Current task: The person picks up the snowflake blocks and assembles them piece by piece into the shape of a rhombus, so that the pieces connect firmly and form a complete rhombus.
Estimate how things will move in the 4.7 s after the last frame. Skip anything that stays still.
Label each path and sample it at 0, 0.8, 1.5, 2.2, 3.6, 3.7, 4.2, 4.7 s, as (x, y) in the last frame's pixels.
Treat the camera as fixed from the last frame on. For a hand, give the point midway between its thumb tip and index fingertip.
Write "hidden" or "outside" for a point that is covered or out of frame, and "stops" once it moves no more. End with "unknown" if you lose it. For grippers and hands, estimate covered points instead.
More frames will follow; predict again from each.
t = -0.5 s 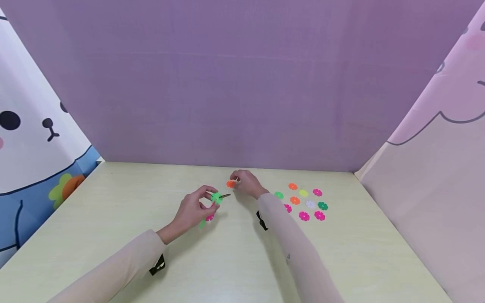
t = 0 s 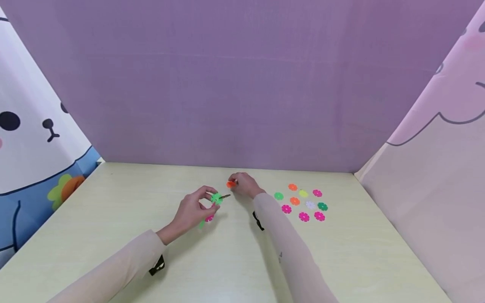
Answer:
orange snowflake block: (230, 183) (231, 185) (237, 188) (239, 188) (237, 193) (237, 194) (238, 195) (234, 197)
right hand: (228, 186) (230, 185) (236, 189) (239, 187) (236, 191) (236, 191) (235, 192) (232, 194)

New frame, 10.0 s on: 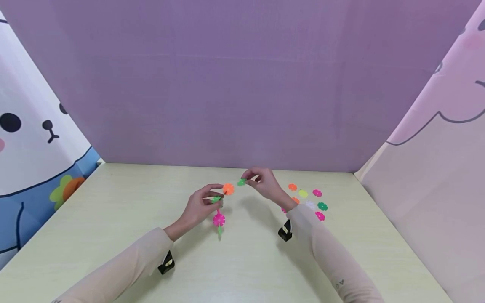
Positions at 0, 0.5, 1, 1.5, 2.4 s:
light green snowflake block: (242, 182) (236, 183) (234, 185) (233, 186) (232, 189)
right hand: (242, 181) (236, 182) (233, 184) (234, 184) (232, 188)

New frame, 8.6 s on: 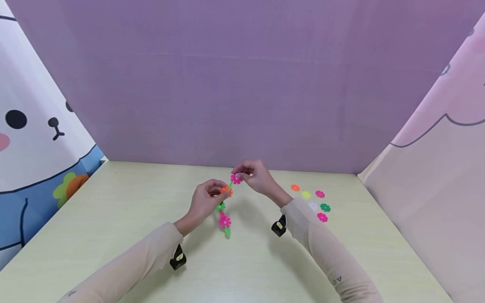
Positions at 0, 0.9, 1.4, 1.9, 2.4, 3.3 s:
right hand: (233, 174) (234, 179) (232, 179) (239, 177) (267, 187) (293, 202)

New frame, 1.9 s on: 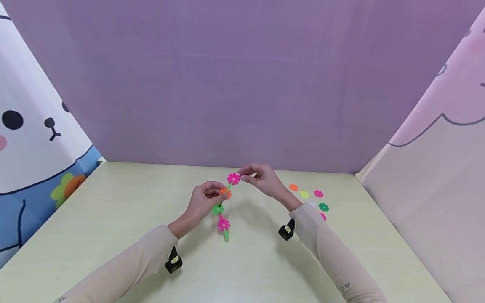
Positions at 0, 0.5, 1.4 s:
right hand: (238, 177) (265, 187) (292, 201)

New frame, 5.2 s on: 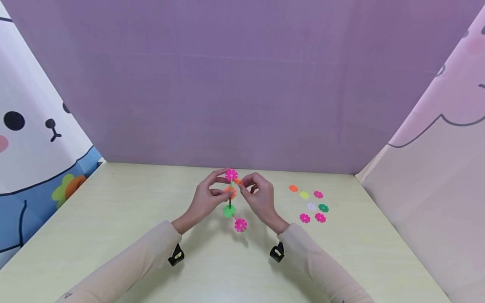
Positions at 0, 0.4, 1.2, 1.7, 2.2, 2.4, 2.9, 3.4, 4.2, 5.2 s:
right hand: (239, 184) (238, 185) (237, 185) (236, 186) (235, 184) (235, 184) (251, 192) (279, 206) (303, 219) (299, 211)

